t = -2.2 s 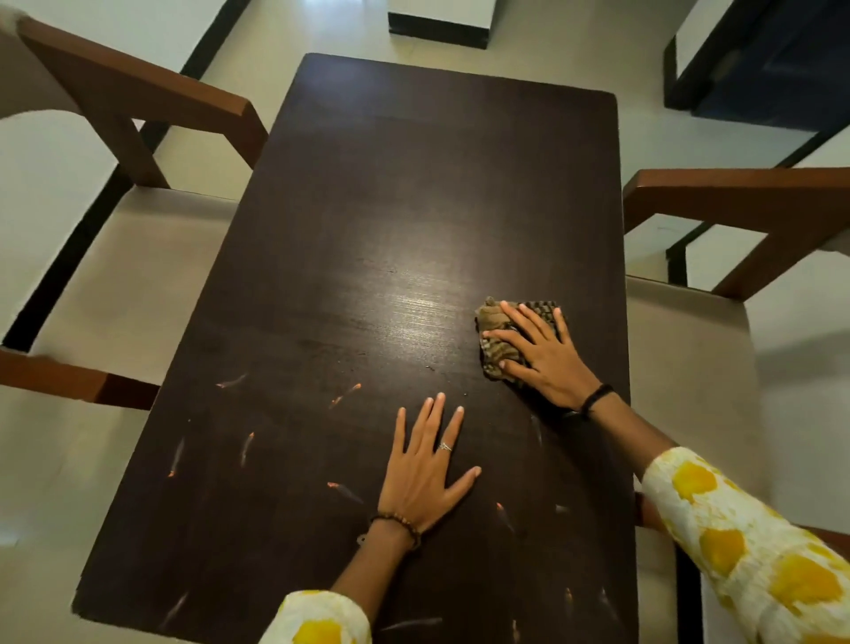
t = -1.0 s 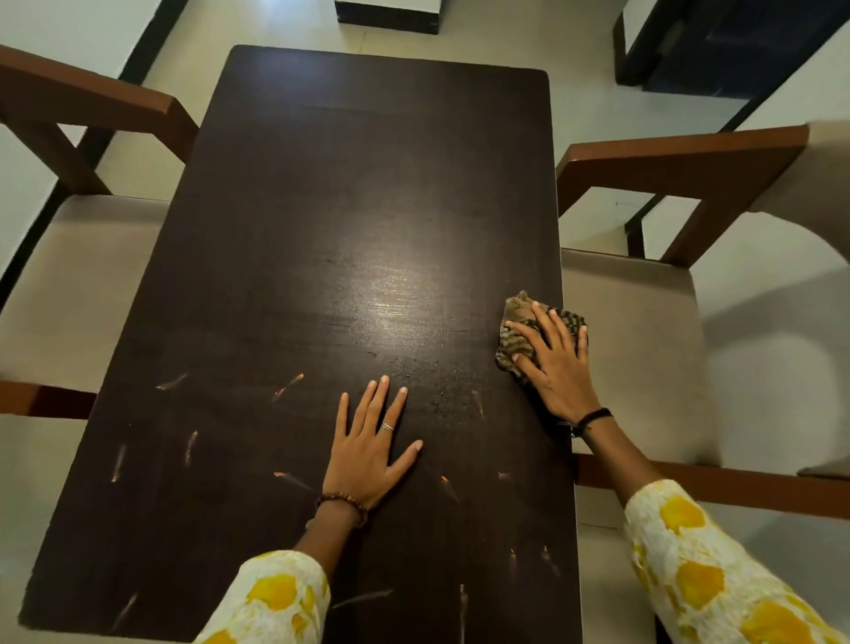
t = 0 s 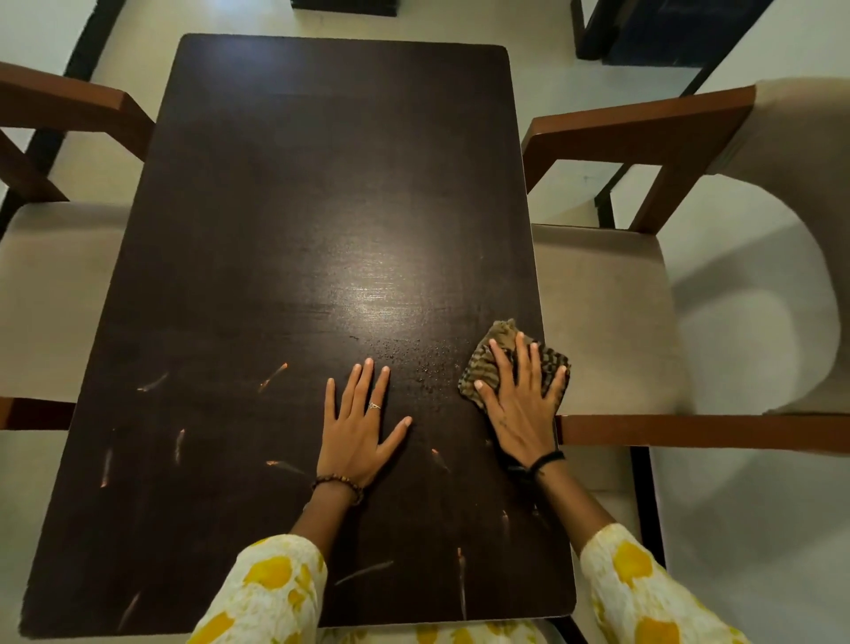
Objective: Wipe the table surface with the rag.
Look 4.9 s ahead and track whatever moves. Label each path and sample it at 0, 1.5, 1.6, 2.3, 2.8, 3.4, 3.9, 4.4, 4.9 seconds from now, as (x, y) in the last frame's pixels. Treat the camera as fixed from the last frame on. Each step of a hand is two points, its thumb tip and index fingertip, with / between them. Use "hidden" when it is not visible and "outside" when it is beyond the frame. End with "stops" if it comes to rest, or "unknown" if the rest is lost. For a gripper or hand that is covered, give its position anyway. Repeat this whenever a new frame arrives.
brown checkered rag: (511, 365) (283, 340) (313, 345) (209, 336) (131, 330) (152, 331) (103, 346) (195, 369) (370, 374)
left hand: (405, 412)/(380, 368) (131, 428)/(124, 401) (126, 431)/(121, 402) (116, 429)/(114, 399) (117, 444)/(90, 396) (111, 446)/(88, 399) (117, 441)/(71, 394) (164, 451)/(138, 407) (331, 490)/(298, 441)
right hand: (481, 375)/(495, 341) (253, 368)/(265, 328) (286, 368)/(298, 330) (165, 362)/(195, 320) (117, 366)/(87, 325) (130, 349)/(142, 327) (89, 382)/(75, 376) (200, 397)/(180, 403) (379, 404)/(352, 409)

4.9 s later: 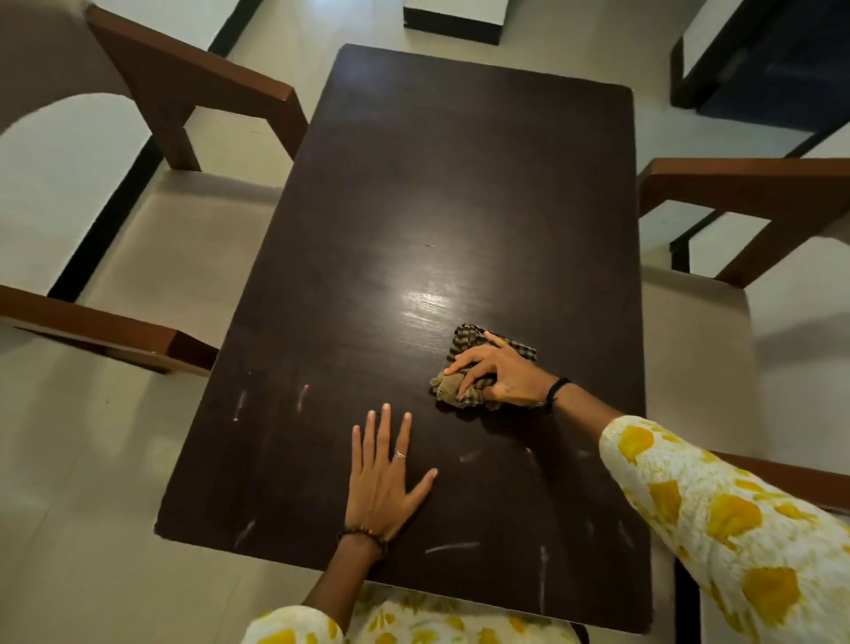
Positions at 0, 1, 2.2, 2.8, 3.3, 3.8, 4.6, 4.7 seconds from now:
brown checkered rag: (479, 367) (605, 383) (613, 431) (610, 429) (617, 427) (609, 405) (472, 409) (413, 392)
left hand: (430, 465)/(402, 416) (536, 488)/(512, 430) (538, 480)/(513, 432) (534, 479)/(512, 432) (472, 478)/(459, 431) (325, 450)/(301, 412) (309, 446)/(294, 408) (309, 445)/(291, 403)
right hand: (483, 396)/(458, 395) (593, 412)/(573, 402) (591, 463)/(574, 440) (579, 445)/(578, 399) (588, 430)/(593, 389) (582, 395)/(603, 366) (433, 421)/(451, 380) (378, 408)/(390, 369)

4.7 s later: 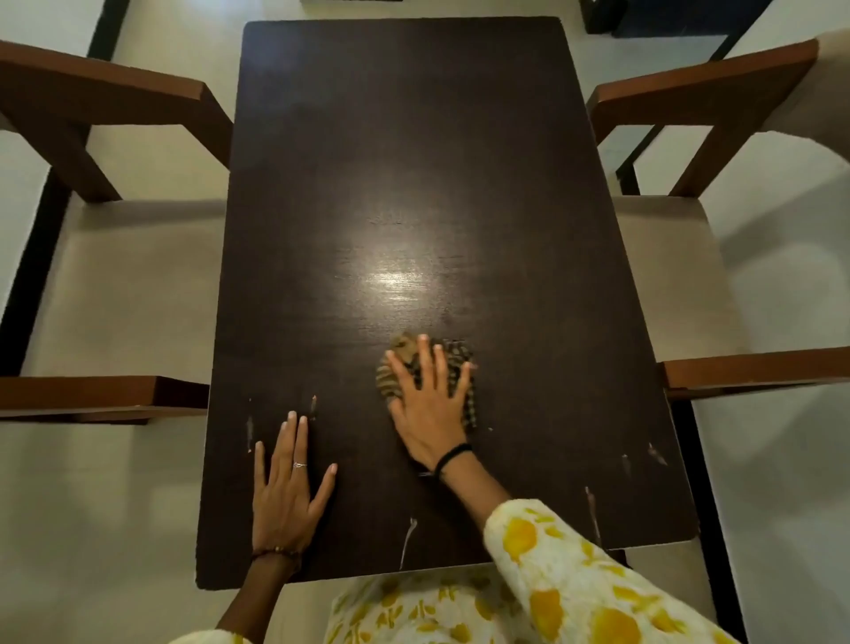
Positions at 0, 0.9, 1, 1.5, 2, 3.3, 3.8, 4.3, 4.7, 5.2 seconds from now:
brown checkered rag: (425, 376) (365, 370) (328, 360) (235, 384) (350, 417) (264, 388) (301, 441) (242, 384) (297, 431) (504, 414)
left hand: (336, 457)/(303, 420) (271, 460)/(241, 441) (270, 461)/(239, 440) (258, 465)/(203, 442) (263, 465)/(210, 442) (249, 469)/(201, 446) (237, 476)/(191, 452) (239, 474)/(188, 447) (282, 475)/(221, 446) (432, 509)/(373, 481)
right hand: (394, 401)/(395, 359) (323, 388)/(341, 350) (288, 379)/(302, 338) (206, 426)/(182, 390) (332, 453)/(307, 421) (248, 422)/(212, 405) (296, 488)/(279, 483) (233, 421)/(201, 412) (310, 472)/(270, 468) (517, 454)/(477, 453)

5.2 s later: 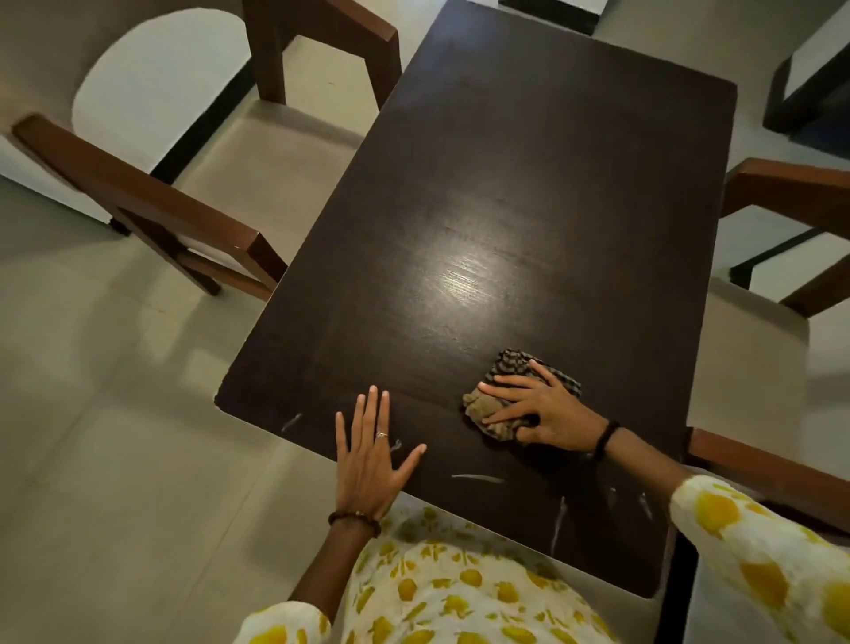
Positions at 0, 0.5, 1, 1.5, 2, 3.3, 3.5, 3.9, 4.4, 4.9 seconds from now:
brown checkered rag: (519, 394) (454, 362) (602, 425) (598, 433) (601, 445) (641, 525) (641, 533) (606, 496) (565, 475) (513, 449)
left hand: (420, 439)/(382, 395) (424, 438)/(388, 398) (521, 499)/(491, 442) (523, 493)/(490, 443) (521, 492)/(488, 443) (496, 500)/(490, 446) (495, 499)/(489, 447) (485, 500)/(478, 450) (427, 480)/(412, 432) (425, 478)/(413, 433)
right hand: (514, 434)/(480, 415) (448, 398)/(420, 383) (586, 463)/(555, 439) (586, 472)/(559, 453) (578, 475)/(554, 449) (607, 525)/(613, 483) (606, 527)/(618, 488) (570, 488)/(588, 454) (535, 480)/(541, 439) (472, 457)/(494, 415)

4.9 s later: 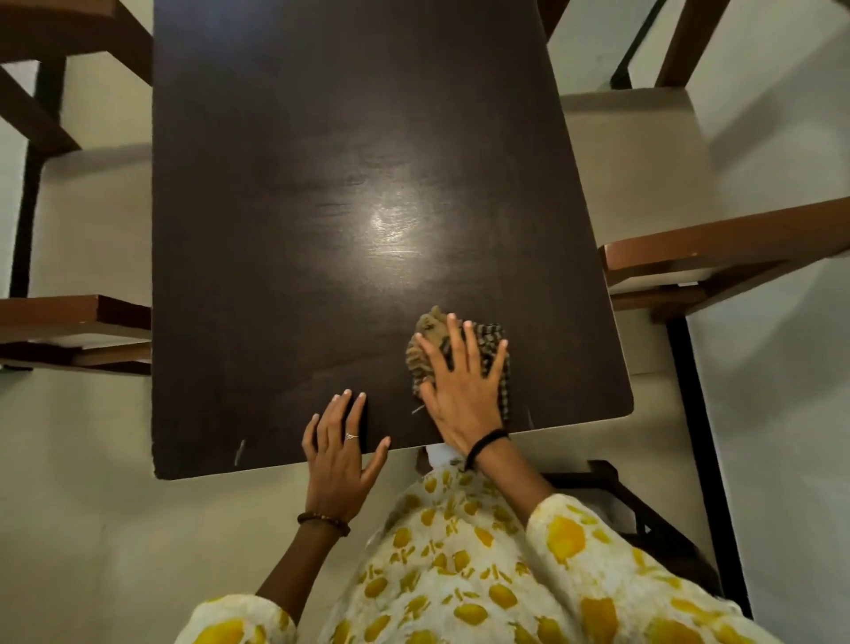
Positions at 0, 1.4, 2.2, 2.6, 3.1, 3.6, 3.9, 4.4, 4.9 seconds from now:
brown checkered rag: (456, 357) (202, 377) (257, 413) (430, 395) (591, 388) (504, 419) (385, 436) (375, 427) (252, 442)
left hand: (386, 429)/(360, 396) (206, 462)/(153, 432) (255, 478)/(200, 444) (406, 473)/(373, 415) (440, 469)/(420, 413) (351, 476)/(332, 422) (290, 476)/(274, 422) (204, 471)/(167, 423) (184, 472)/(153, 418)
right hand: (424, 385)/(424, 337) (178, 413)/(157, 373) (254, 452)/(218, 443) (425, 429)/(392, 414) (581, 415)/(562, 367) (472, 445)/(474, 393) (359, 467)/(347, 415) (344, 455)/(349, 401) (221, 499)/(216, 427)

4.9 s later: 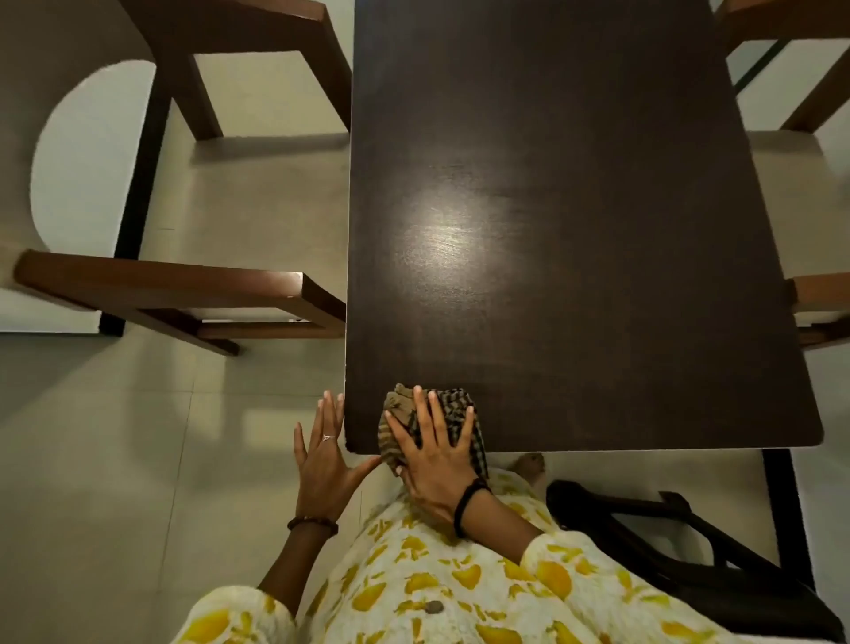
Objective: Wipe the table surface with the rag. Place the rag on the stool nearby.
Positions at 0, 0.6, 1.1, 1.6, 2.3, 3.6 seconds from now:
brown checkered rag: (430, 429) (385, 428) (523, 449) (732, 456) (838, 535) outside
left hand: (389, 449)/(340, 395) (363, 471)/(324, 414) (474, 495)/(432, 431) (605, 501)/(642, 410) (646, 519)/(729, 437) outside
right hand: (399, 480)/(399, 410) (389, 457)/(343, 448) (526, 485)/(490, 482) (744, 480)/(690, 459) outside outside

